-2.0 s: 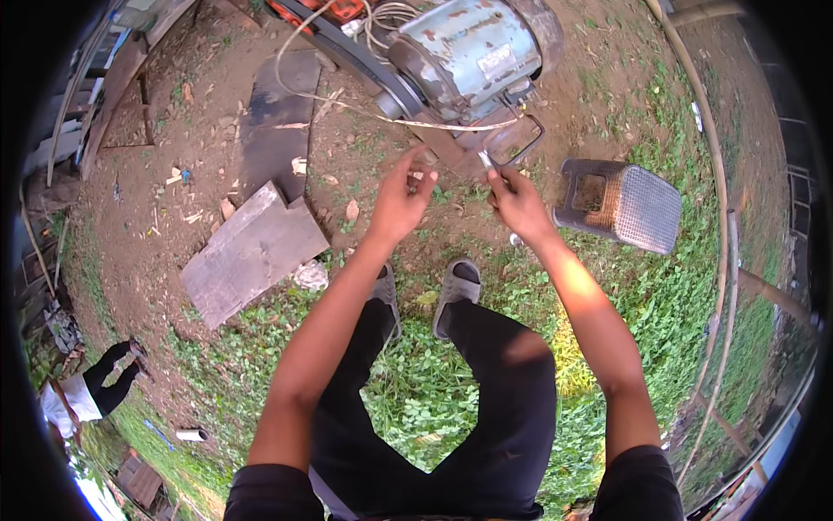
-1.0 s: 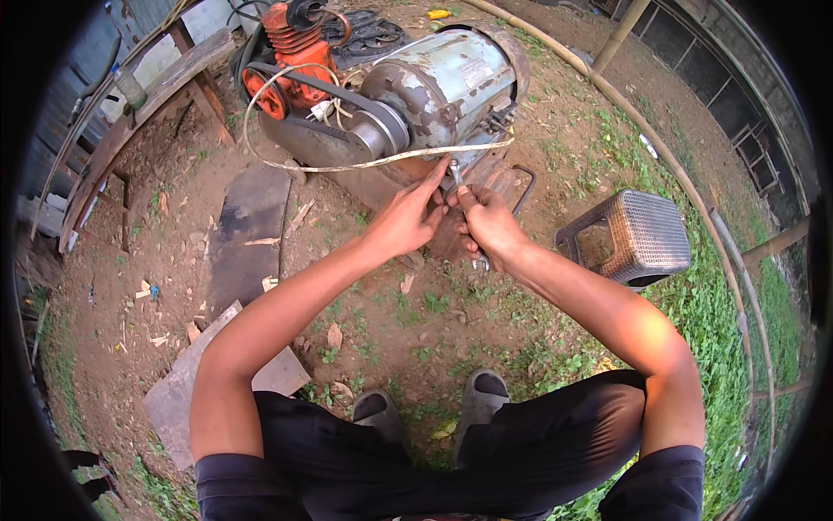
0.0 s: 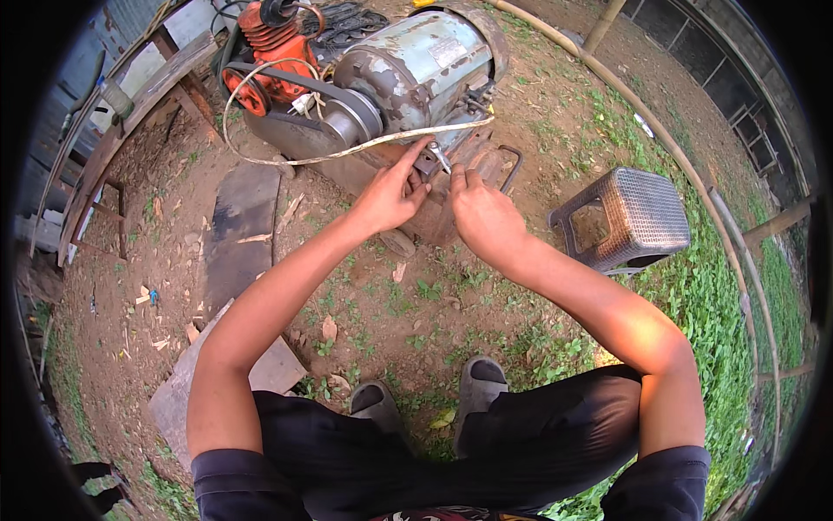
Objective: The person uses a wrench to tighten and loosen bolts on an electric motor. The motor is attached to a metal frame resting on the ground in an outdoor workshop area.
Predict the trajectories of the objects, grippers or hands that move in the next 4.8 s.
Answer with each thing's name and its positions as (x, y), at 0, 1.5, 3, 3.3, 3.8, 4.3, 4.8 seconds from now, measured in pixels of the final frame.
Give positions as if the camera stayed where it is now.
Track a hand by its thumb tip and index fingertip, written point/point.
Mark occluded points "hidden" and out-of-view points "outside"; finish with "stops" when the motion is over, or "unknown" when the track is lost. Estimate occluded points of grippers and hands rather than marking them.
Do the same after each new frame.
silver combination wrench: (448, 168) (469, 137) (465, 134) (464, 134) (464, 136) (466, 135) (470, 131)
left hand: (424, 191)/(430, 138) (430, 200)/(422, 143) (439, 185)/(424, 140) (449, 199)/(425, 145) stops
right hand: (467, 203)/(467, 163) (493, 128)/(501, 124) (480, 138)/(483, 122) stops

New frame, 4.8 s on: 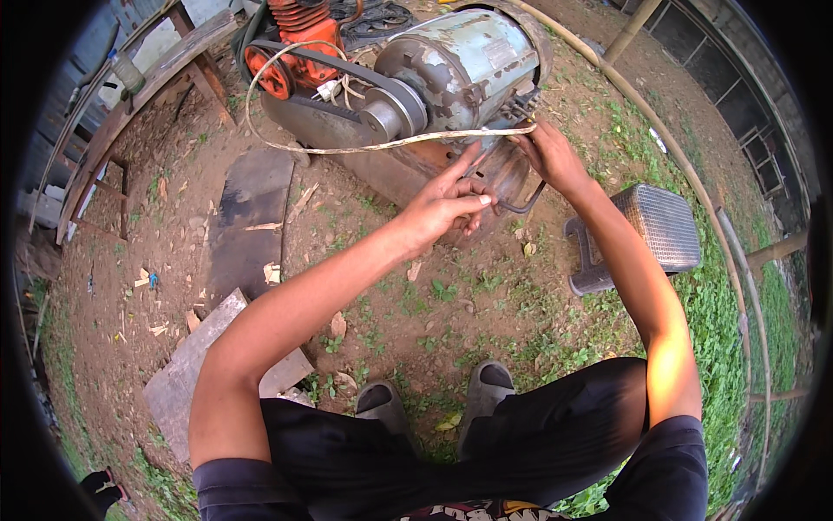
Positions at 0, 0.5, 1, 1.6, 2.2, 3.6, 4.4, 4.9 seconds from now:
silver combination wrench: (504, 135) (499, 163) (493, 172) (501, 150) (479, 195) (504, 145) (505, 148) (496, 179)
left hand: (488, 201)/(471, 149) (473, 195)/(460, 139) (461, 197)/(460, 140) (467, 202)/(462, 143) (467, 195)/(462, 138) (478, 183)/(462, 150) (477, 188)/(467, 142) (472, 194)/(459, 140)
right hand: (516, 143)/(520, 129) (516, 173)/(521, 177) (505, 189)/(500, 194) (524, 156)/(514, 145) (478, 195)/(465, 194) (532, 153)/(536, 141) (525, 157)/(523, 148) (495, 185)/(490, 191)

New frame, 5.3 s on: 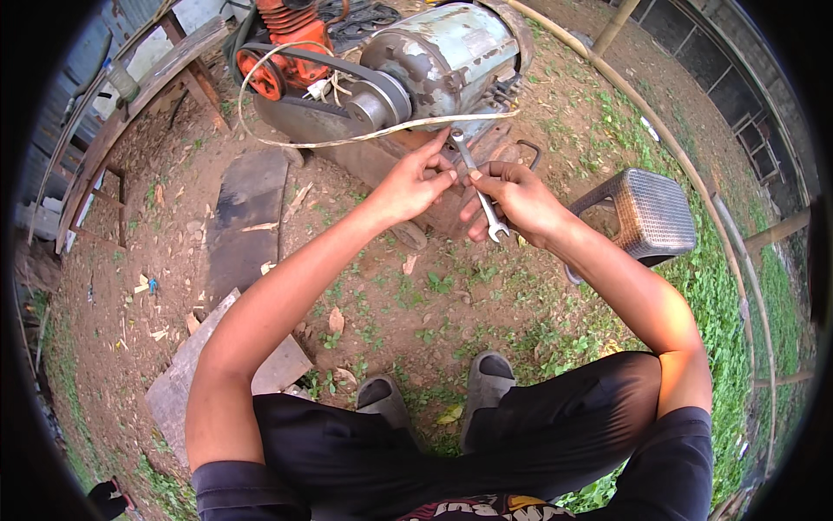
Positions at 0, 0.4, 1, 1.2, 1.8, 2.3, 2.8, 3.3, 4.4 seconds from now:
silver combination wrench: (478, 184) (465, 183) (485, 158) (489, 151) (492, 134) (493, 133) (479, 153) (468, 154) (487, 159)
left hand: (454, 179)/(448, 131) (445, 178)/(449, 130) (446, 178)/(448, 140) (431, 151)/(429, 141) (434, 141)/(443, 142) (442, 132)/(447, 140) (449, 131)/(452, 144) (443, 130)/(447, 143) (456, 134)/(455, 142)
right hand: (476, 173)/(468, 186) (462, 172)/(451, 186) (489, 170)/(483, 184) (502, 165)/(494, 176) (512, 137)/(536, 140) (506, 144)/(501, 132) (488, 166)/(494, 169) (480, 176)/(478, 169) (490, 187)/(500, 164)

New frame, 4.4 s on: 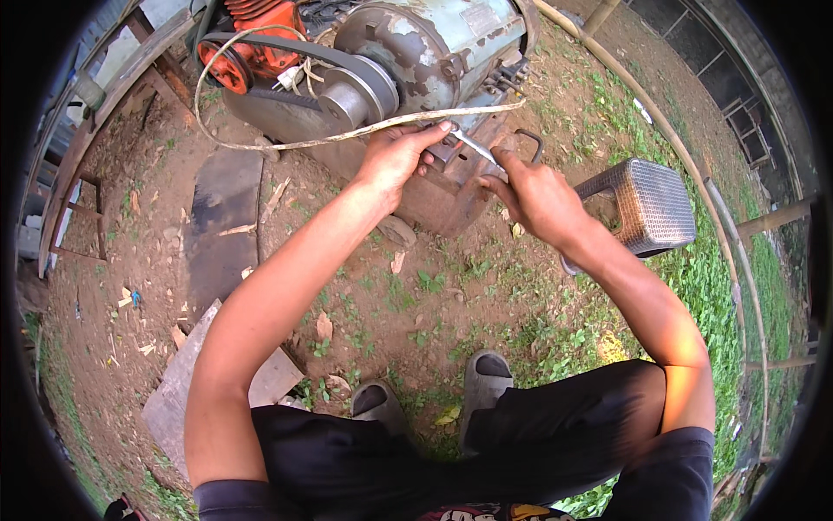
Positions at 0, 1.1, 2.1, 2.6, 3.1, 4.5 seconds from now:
silver combination wrench: (484, 152) (480, 125) (487, 124) (486, 123) (480, 130) (473, 162)
left hand: (449, 126)/(448, 134) (441, 131)/(442, 133) (438, 139)/(432, 128) (437, 141)/(434, 130) (435, 136)/(438, 134) (438, 130)/(443, 133)
right hand: (489, 186)/(499, 158) (505, 130)/(506, 114) (511, 128)/(518, 117) (514, 123)/(524, 112) (497, 136)/(498, 126) (473, 164)/(470, 183)

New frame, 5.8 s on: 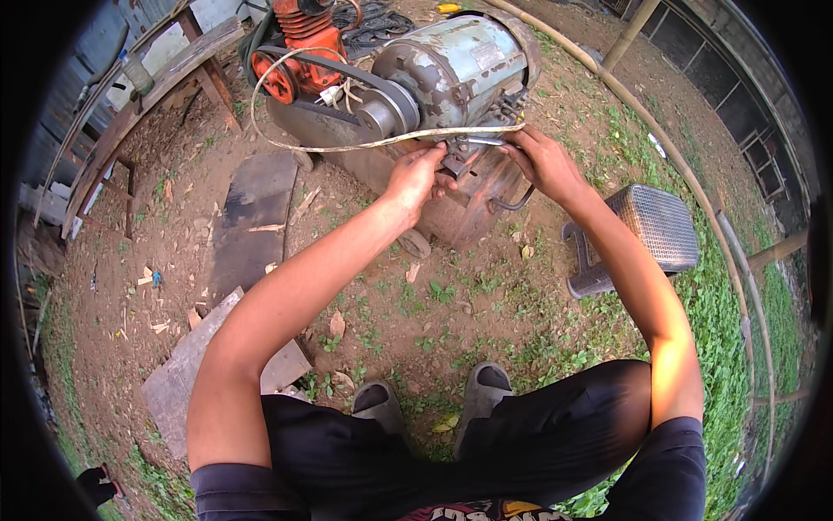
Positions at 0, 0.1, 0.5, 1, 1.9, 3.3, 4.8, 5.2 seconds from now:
silver combination wrench: (491, 142) (497, 145) (498, 163) (483, 166) (503, 160) (503, 146) (489, 161) (504, 152)
right hand: (509, 151)/(510, 139) (512, 156)/(514, 146) (512, 176)/(515, 179) (492, 185)/(496, 187) (520, 177)/(505, 159) (521, 164)/(534, 163) (534, 199)/(500, 161) (533, 158)/(527, 143)

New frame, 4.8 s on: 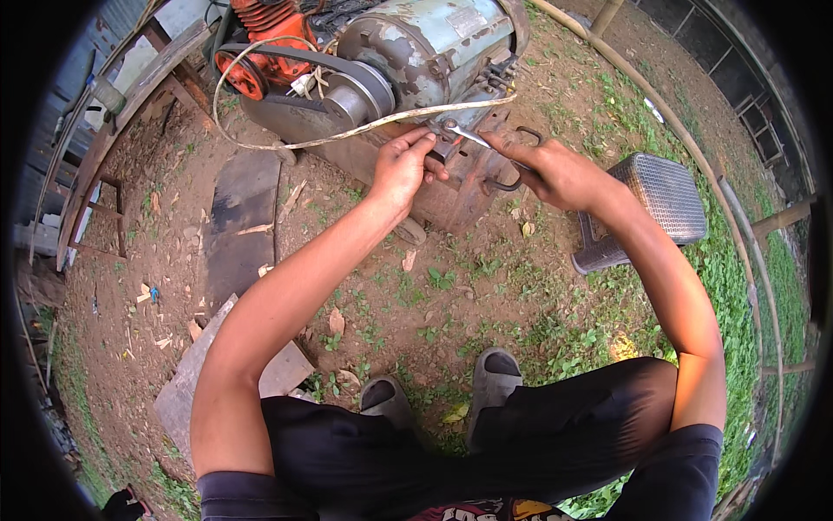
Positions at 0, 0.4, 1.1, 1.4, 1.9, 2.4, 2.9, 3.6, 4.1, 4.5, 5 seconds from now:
silver combination wrench: (478, 139) (494, 128) (487, 122) (481, 127) (486, 118) (497, 103) (490, 141) (467, 175) (472, 163) (489, 142) (482, 126)
right hand: (530, 177)/(490, 138) (526, 132)/(518, 116) (500, 132)/(506, 120) (504, 133)/(516, 131) (511, 124)/(519, 110) (526, 110)/(531, 104) (511, 157)/(522, 162) (466, 166)/(451, 171) (471, 175)/(461, 178) (506, 156)/(515, 171) (507, 129)/(523, 133)

